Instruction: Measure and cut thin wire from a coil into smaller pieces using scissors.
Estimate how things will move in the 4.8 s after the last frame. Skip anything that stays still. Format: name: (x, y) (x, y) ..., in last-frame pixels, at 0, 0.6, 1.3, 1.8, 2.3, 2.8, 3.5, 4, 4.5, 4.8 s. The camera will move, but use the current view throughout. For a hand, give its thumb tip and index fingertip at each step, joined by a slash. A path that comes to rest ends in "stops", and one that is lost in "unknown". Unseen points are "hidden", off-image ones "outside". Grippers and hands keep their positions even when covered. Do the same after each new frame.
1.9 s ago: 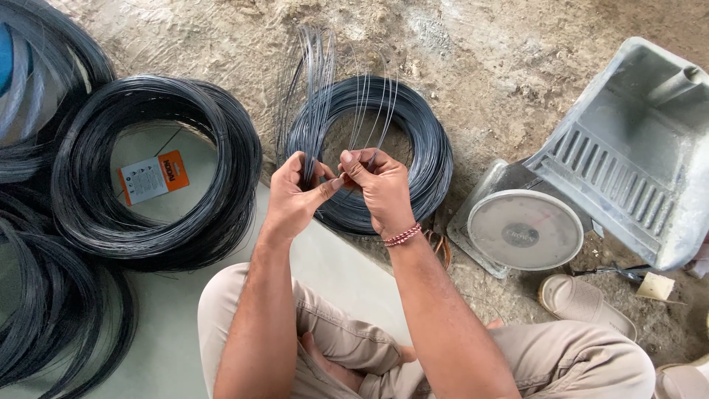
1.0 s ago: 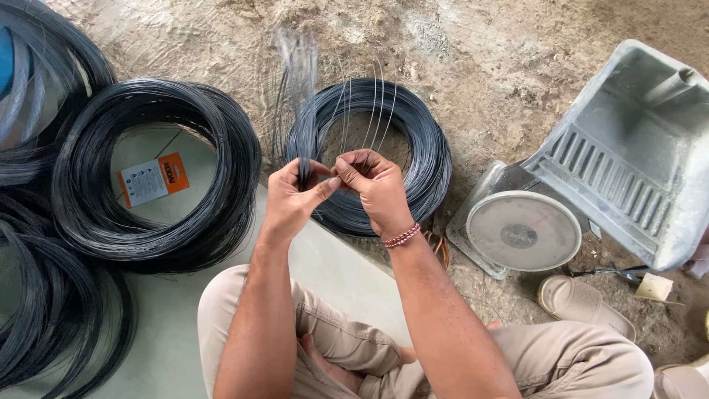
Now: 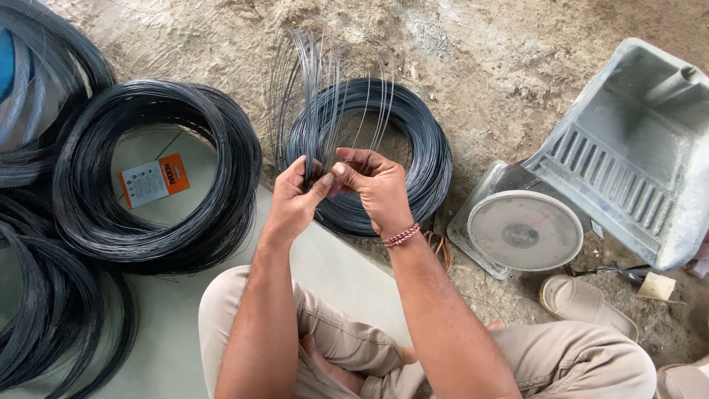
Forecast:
bundle of thin wire loops: (316, 120) (322, 122) (310, 119) (319, 119) (291, 107) (297, 109) (280, 105) (221, 123) (295, 102) (286, 98)
left hand: (335, 172)/(333, 180) (348, 186)/(334, 181) (322, 170)/(324, 172) (320, 169)/(326, 172) (293, 169)/(308, 181) (305, 172)/(317, 181) (273, 166)/(293, 171) (228, 202)/(252, 217) (294, 177)/(314, 181) (278, 166)/(294, 175)
right hand: (331, 165)/(336, 153) (342, 157)/(340, 150) (340, 152)/(335, 146) (429, 147)/(461, 145) (430, 160)/(466, 157) (405, 146)/(408, 131) (421, 174)/(456, 158) (425, 169)/(456, 157) (344, 141)/(350, 97) (353, 124)/(344, 115)

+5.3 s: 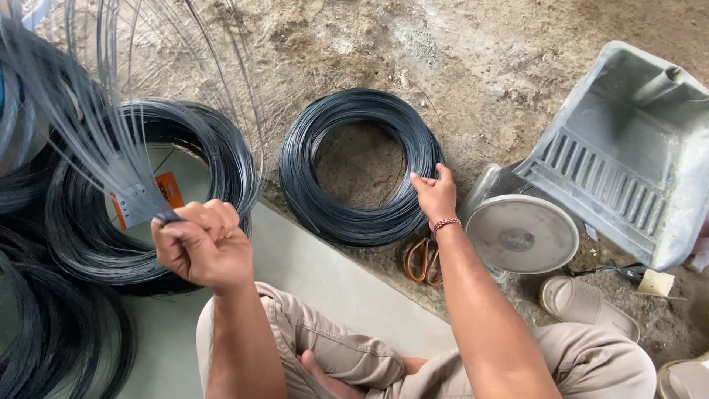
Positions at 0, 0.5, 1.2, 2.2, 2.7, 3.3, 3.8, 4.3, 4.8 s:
bundle of thin wire loops: (116, 150) (233, 102) (110, 137) (152, 137) (138, 143) (169, 136) (188, 119) (170, 132) (187, 130)
left hand: (162, 226)/(199, 235) (242, 186)/(257, 197) (156, 207)/(185, 212) (185, 200)/(207, 206) (174, 208)/(200, 225) (196, 204)/(223, 212) (216, 206)/(233, 209) (202, 202)/(224, 206) (218, 201)/(234, 203)
right hand: (411, 175)/(438, 164) (205, 154)/(233, 109) (383, 163)/(432, 137) (172, 183)/(174, 149) (395, 199)/(407, 193) (292, 173)/(313, 129) (194, 214)/(195, 139) (371, 183)/(387, 177) (238, 185)/(268, 120)

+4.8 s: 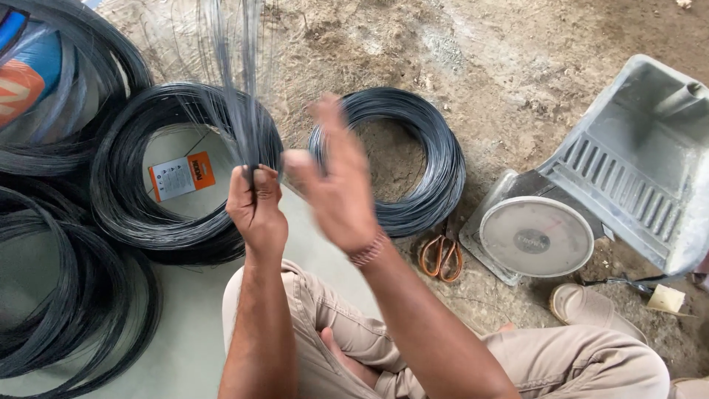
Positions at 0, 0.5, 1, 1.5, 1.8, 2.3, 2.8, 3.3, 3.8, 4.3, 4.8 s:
bundle of thin wire loops: (241, 105) (205, 109) (185, 116) (183, 113) (192, 112) (240, 107) (237, 110) (249, 106) (212, 110) (256, 106) (171, 118)
left hand: (261, 173)/(275, 178) (231, 176)/(247, 193) (217, 178)/(236, 194) (217, 179)/(237, 194) (227, 174)/(244, 189) (265, 168)/(280, 175) (259, 170)/(275, 182) (268, 168)/(282, 179) (244, 174)/(261, 176) (274, 173)/(282, 182) (217, 174)/(238, 176)
right hand: (289, 155)/(320, 99) (415, 197)/(446, 195) (430, 181)/(457, 177) (413, 168)/(425, 163) (402, 157)/(401, 151) (296, 155)/(306, 122) (431, 175)/(423, 178) (360, 148)/(352, 135) (368, 151)/(384, 126) (280, 160)/(287, 121) (427, 186)/(451, 186)

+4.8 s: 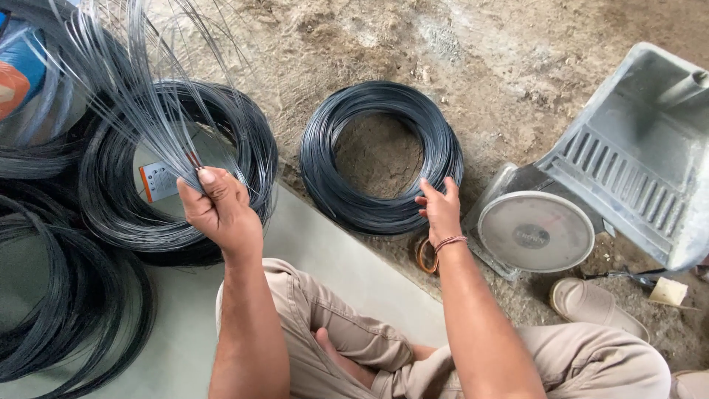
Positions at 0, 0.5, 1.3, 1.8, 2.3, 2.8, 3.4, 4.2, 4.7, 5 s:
bundle of thin wire loops: (150, 116) (162, 114) (216, 111) (215, 112) (193, 114) (228, 104) (234, 105) (224, 107) stops
left hand: (201, 174)/(224, 176) (205, 175)/(227, 177) (246, 167)/(260, 176) (246, 169)/(262, 181) (230, 171)/(253, 178) (254, 175)/(263, 178) (258, 169)/(263, 174) (250, 163)/(260, 169) (264, 167)/(259, 173) (257, 165)/(258, 176)
right hand: (422, 180)/(447, 180) (412, 168)/(416, 165) (273, 181)/(280, 152) (289, 177)/(307, 133) (357, 166)/(377, 147) (249, 183)/(252, 132) (260, 169)/(250, 130) (367, 155)/(362, 125) (263, 182)/(247, 153) (347, 167)/(351, 140)

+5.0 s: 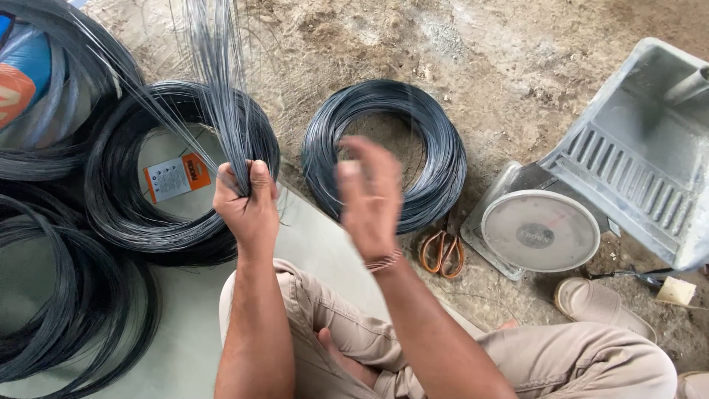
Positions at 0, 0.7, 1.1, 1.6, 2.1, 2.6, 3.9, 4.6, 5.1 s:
bundle of thin wire loops: (225, 105) (239, 108) (233, 110) (228, 109) (97, 147) (139, 97) (133, 113) (208, 116) (225, 106)
left hand: (259, 163)/(261, 175) (269, 166)/(272, 178) (272, 170)/(267, 174) (259, 164)/(264, 183) (157, 164)/(186, 186) (209, 160)/(232, 197) (207, 159)/(226, 199) (300, 177)/(276, 168) (266, 165)/(269, 188)
right hand: (349, 165)/(353, 137) (313, 167)/(317, 135) (409, 160)/(387, 147) (367, 167)/(373, 145) (422, 188)/(452, 174) (417, 192)/(439, 177) (419, 165)/(423, 159) (306, 150)/(289, 123) (417, 151)/(404, 165)

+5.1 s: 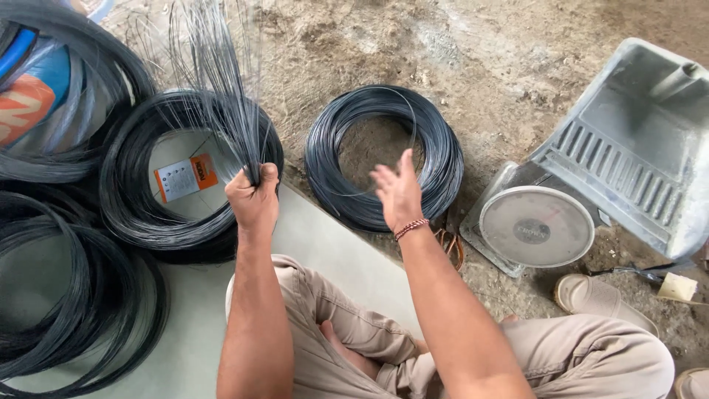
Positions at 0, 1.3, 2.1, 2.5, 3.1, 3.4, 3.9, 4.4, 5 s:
bundle of thin wire loops: (230, 109) (135, 44) outside (67, 70) (144, 96) (188, 104) (184, 109) (120, 126) (115, 130)
left hand: (269, 164)/(272, 186) (187, 68)/(199, 110) (108, 24)/(138, 70) (126, 110)/(152, 163) (212, 149)/(231, 197) (239, 156)/(251, 201) (236, 161)/(253, 201) (191, 168)/(219, 206) (196, 178)/(220, 216)
right hand: (412, 148)/(402, 164) (411, 173)/(405, 169) (446, 119)/(458, 109) (451, 133)/(470, 116) (432, 100)/(437, 84) (407, 106)/(412, 83) (442, 138)/(471, 98) (428, 143)/(441, 122) (329, 113)/(309, 77)

